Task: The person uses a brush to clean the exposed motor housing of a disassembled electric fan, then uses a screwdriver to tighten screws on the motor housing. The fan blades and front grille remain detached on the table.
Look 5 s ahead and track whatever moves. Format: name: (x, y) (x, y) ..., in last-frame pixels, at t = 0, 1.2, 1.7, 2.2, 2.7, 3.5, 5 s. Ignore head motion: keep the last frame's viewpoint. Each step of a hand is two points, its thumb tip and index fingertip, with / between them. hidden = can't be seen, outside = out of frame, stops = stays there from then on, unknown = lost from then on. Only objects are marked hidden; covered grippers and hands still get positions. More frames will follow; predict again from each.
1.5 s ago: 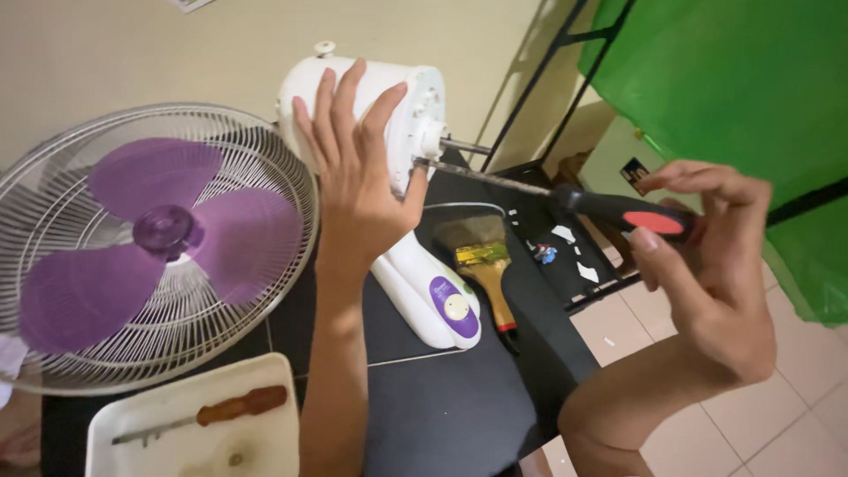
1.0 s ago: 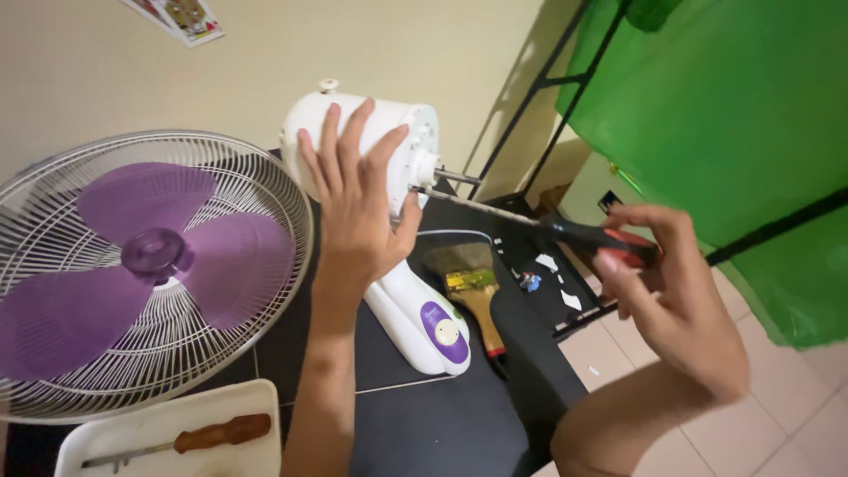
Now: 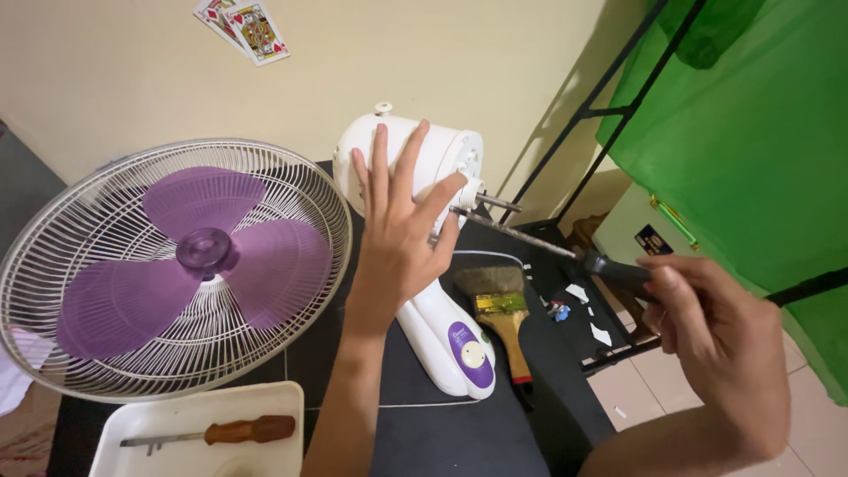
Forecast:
black and red screwdriver: (594, 264) (596, 257) (578, 272) (566, 295) (581, 273) (590, 241) (588, 273)
left hand: (449, 215)/(462, 182) (448, 216)/(454, 194) (449, 220)/(454, 168) (456, 217)/(442, 141) stops
right hand: (657, 281)/(652, 259) (672, 288)/(660, 272) (630, 330)/(658, 284) (638, 345)/(623, 318) (623, 325)/(630, 279) (639, 277)/(633, 235) (622, 318)/(643, 286)

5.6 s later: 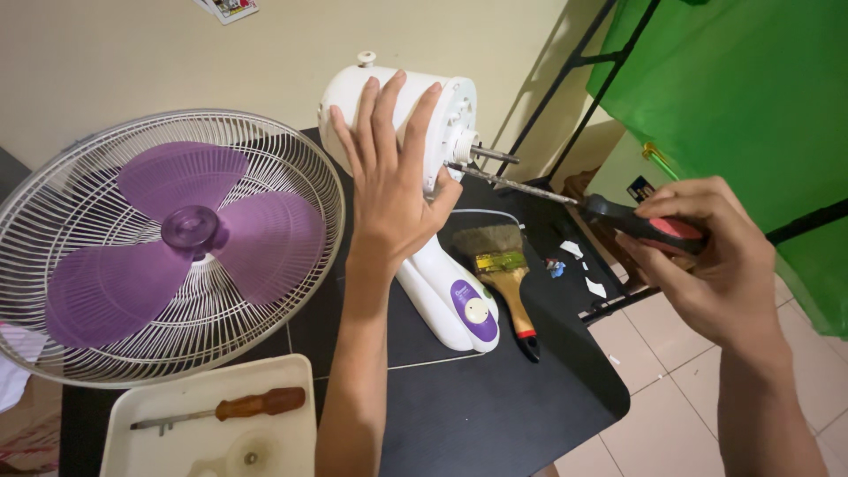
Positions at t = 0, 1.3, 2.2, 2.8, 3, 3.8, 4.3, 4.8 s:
black and red screwdriver: (594, 208) (598, 192) (600, 178) (594, 209) (589, 200) (593, 208) (579, 228) (577, 226)
left hand: (443, 177)/(435, 91) (445, 178)/(429, 90) (445, 176)/(427, 89) (443, 178)/(429, 92) (444, 179)/(428, 90) (458, 192)/(430, 91) (452, 184)/(426, 92) (451, 168)/(419, 91)
right hand: (626, 240)/(648, 212) (679, 208)/(678, 182) (657, 180)/(676, 171) (657, 242)/(688, 219) (658, 190)/(643, 221) (653, 220)/(666, 209) (613, 267)/(650, 243) (625, 271)/(664, 232)

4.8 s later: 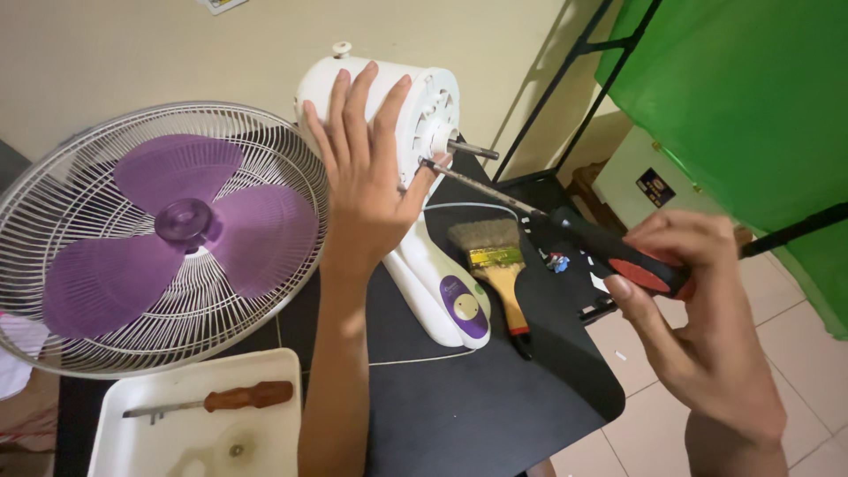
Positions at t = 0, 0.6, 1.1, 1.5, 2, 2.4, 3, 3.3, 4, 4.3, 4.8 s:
black and red screwdriver: (563, 225) (557, 239) (568, 226) (580, 197) (543, 243) (572, 210) (567, 234) (537, 254) (574, 228) (577, 220) (570, 222)
left hand: (439, 163)/(402, 83) (437, 179)/(405, 82) (435, 168)/(403, 81) (434, 166)/(404, 80) (424, 169)/(407, 77) (428, 172)/(406, 80) stops
right hand: (613, 274)/(654, 232) (596, 293)/(654, 252) (615, 276)/(658, 235) (651, 216)/(656, 197) (586, 306)/(600, 288) (634, 243)/(654, 222) (605, 283)/(646, 252) (564, 301)/(576, 281) (623, 281)/(638, 241) (629, 242)/(619, 241) (608, 248)/(606, 214)

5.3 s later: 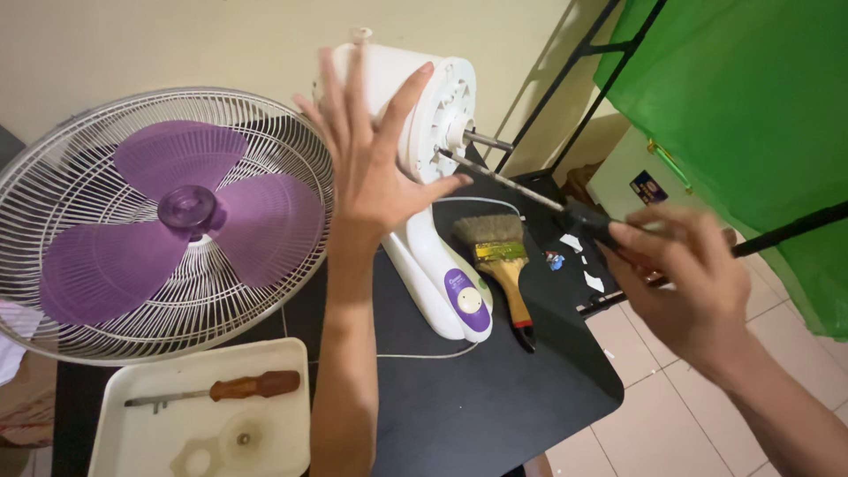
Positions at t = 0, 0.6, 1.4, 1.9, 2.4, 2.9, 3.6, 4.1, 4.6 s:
black and red screwdriver: (576, 217) (572, 231) (554, 232) (549, 208) (554, 193) (562, 194) (574, 201) stops
left hand: (459, 190)/(424, 71) (460, 200)/(425, 75) (439, 193)/(400, 89) (430, 184)/(385, 84) (431, 180)/(391, 79) (434, 186)/(398, 84) (437, 186)/(411, 91) (439, 186)/(409, 94) (438, 195)/(402, 97)
right hand: (609, 248)/(617, 225) (600, 261)/(609, 231) (583, 270)/(592, 255) (578, 253)/(608, 200) (599, 231)/(599, 194) (618, 247)/(643, 195) (633, 241)/(641, 196) (622, 249)/(666, 192) (627, 247)/(658, 186)

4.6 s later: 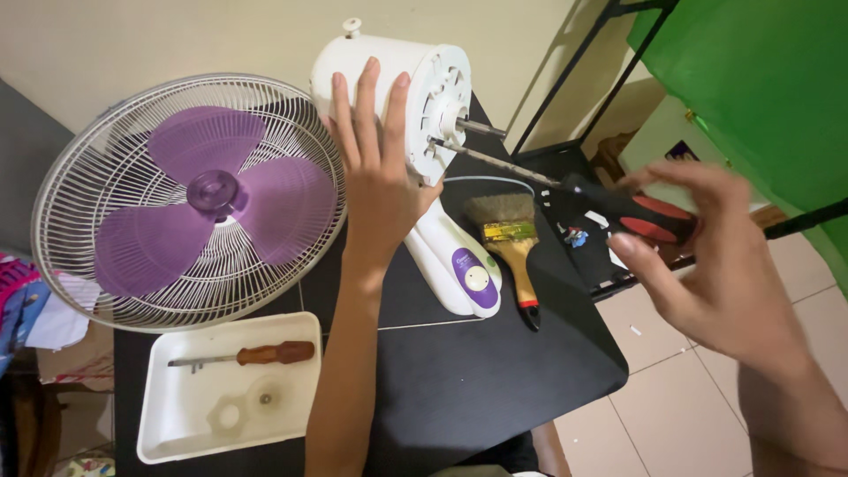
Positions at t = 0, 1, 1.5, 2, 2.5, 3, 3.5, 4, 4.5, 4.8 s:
black and red screwdriver: (576, 189) (573, 188) (573, 187) (574, 197) (567, 200) (567, 210) (559, 248) (557, 253) (553, 259) (548, 261)
left hand: (448, 175)/(405, 81) (449, 175)/(401, 83) (449, 175)/(403, 83) (423, 161)/(407, 82) (429, 150)/(435, 128) (442, 157)/(444, 141) (433, 224)/(427, 209) (436, 240)/(430, 223) (431, 262)/(438, 244) (434, 260)/(436, 241)
right hand: (631, 231)/(666, 170) (635, 222)/(629, 199) (626, 237)/(652, 207) (621, 225)/(644, 176) (583, 221)/(585, 198) (574, 232)/(579, 210) (571, 266)/(570, 238) (567, 269)/(563, 240) stops

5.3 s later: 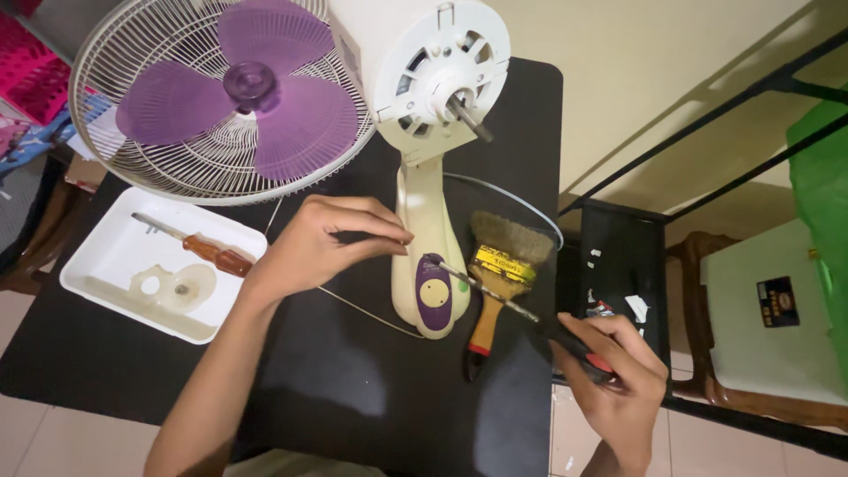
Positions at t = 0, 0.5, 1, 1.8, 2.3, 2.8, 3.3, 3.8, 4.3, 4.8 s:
black and red screwdriver: (547, 326) (541, 312) (553, 285) (588, 290) (553, 292) (531, 263) (546, 254) (555, 257) (553, 251) (586, 235)
white fan motor housing with stand: (427, 103) (427, 103) (427, 103) (432, 104) (422, 104) (429, 105) (436, 107) (447, 107) (453, 107) (464, 102)
left hand: (395, 255)/(407, 237) (394, 266)/(404, 248) (399, 242)/(413, 216) (437, 145)/(403, 11) (407, 146)/(376, 27) unknown
right hand: (557, 348)/(568, 314) (553, 333)/(558, 296) (572, 310)/(588, 285) (602, 332)/(649, 332) (576, 330)/(620, 331) (550, 303)/(592, 300) (564, 301)/(610, 297) (571, 302)/(617, 301) (567, 302)/(621, 304) (604, 291)/(641, 263)

